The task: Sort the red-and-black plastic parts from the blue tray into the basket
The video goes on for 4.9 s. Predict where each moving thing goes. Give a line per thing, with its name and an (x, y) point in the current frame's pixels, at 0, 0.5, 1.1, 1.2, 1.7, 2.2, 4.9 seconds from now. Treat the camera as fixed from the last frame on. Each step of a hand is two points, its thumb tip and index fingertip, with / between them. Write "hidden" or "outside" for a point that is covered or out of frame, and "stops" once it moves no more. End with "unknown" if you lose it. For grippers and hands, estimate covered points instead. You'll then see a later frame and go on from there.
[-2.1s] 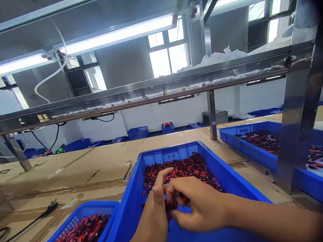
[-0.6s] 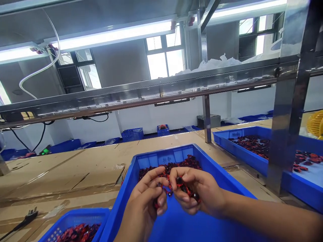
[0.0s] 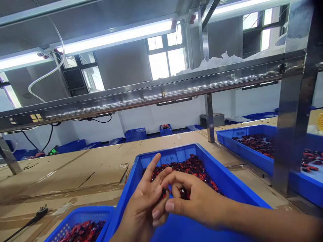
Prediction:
handful of red-and-black plastic parts: (174, 194) (173, 190) (185, 202) (185, 206) (187, 191) (185, 211) hidden
left hand: (163, 183)/(158, 158) (170, 195)/(167, 166) (174, 186)/(167, 166) (175, 187)/(169, 169) (167, 189)/(168, 179) outside (184, 177)/(191, 194)
right hand: (165, 209)/(164, 194) (173, 194)/(174, 190) (173, 179)/(174, 203) (170, 180)/(175, 206) (174, 175)/(173, 189) (171, 203)/(175, 213) (168, 166)/(167, 171)

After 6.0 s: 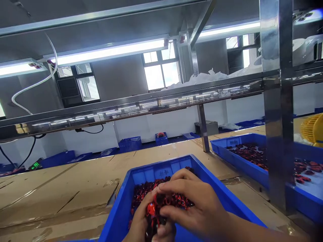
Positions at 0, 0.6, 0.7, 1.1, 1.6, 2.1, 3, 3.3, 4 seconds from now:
handful of red-and-black plastic parts: (154, 214) (153, 206) (153, 206) (155, 207) (153, 216) (156, 210) (156, 206) (159, 210) (162, 225)
small bunch of red-and-black plastic parts: hidden hidden hidden hidden hidden hidden (186, 192) (187, 191) (191, 199)
left hand: (158, 189)/(154, 230) (156, 181)/(157, 215) (156, 180)/(155, 213) (155, 180)/(163, 195) (158, 183)/(167, 204) (158, 184)/(163, 206) (157, 178)/(167, 197) (164, 181)/(169, 201) (159, 190)/(171, 232)
right hand: (163, 210)/(159, 190) (169, 202)/(162, 195) (169, 200)/(162, 195) (177, 176)/(167, 180) (161, 215)/(162, 202) (167, 204)/(171, 199) (171, 199)/(161, 188) (173, 199)/(170, 189) (168, 210)/(162, 199)

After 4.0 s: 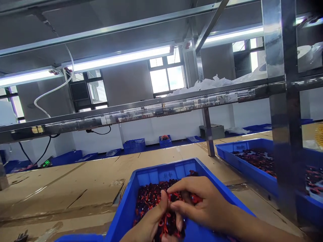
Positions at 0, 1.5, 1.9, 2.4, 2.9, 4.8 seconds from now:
handful of red-and-black plastic parts: (167, 222) (166, 210) (163, 207) (168, 207) (163, 209) hidden
small bunch of red-and-black plastic parts: (195, 198) (190, 190) (184, 193) (186, 209) hidden hidden
left hand: (165, 189)/(175, 230) (168, 182)/(177, 189) (159, 181)/(170, 194) (166, 183)/(169, 202) (161, 179)/(168, 199) unknown
right hand: (173, 208)/(167, 197) (175, 188)/(179, 192) (166, 197)/(172, 198) (171, 208)/(164, 202) (169, 208)/(162, 204) unknown

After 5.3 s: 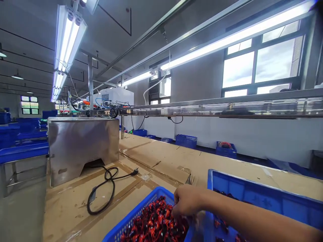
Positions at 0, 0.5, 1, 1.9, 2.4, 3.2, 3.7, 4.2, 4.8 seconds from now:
right hand: (181, 209)/(186, 199) (305, 202)/(298, 201) outside outside outside outside outside outside outside

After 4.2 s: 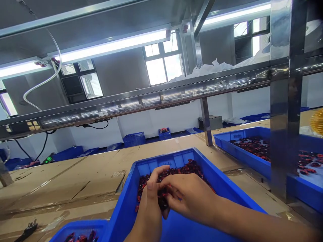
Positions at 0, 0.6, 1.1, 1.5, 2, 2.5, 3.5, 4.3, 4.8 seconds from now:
handful of red-and-black plastic parts: (163, 200) (161, 199) (154, 200) (154, 198) (151, 216) (151, 206) (154, 193) (154, 188) (132, 204)
small bunch of red-and-black plastic parts: hidden hidden (187, 152) (189, 175) (188, 204) hidden hidden (184, 177) (180, 175)
left hand: (149, 177)/(169, 170) (143, 181)/(164, 163) (131, 173)/(157, 161) (135, 176)/(157, 164) (151, 200)/(153, 181) (122, 184)/(157, 166) (156, 172)/(157, 177) (148, 164)/(158, 165) unknown
right hand: (169, 197)/(159, 194) (167, 195)/(158, 191) (187, 154)/(195, 159) (178, 161)/(177, 169) (166, 221)/(166, 209) (161, 232)/(157, 207) (165, 213)/(157, 199) (165, 184)/(165, 174) (166, 180)/(166, 175)

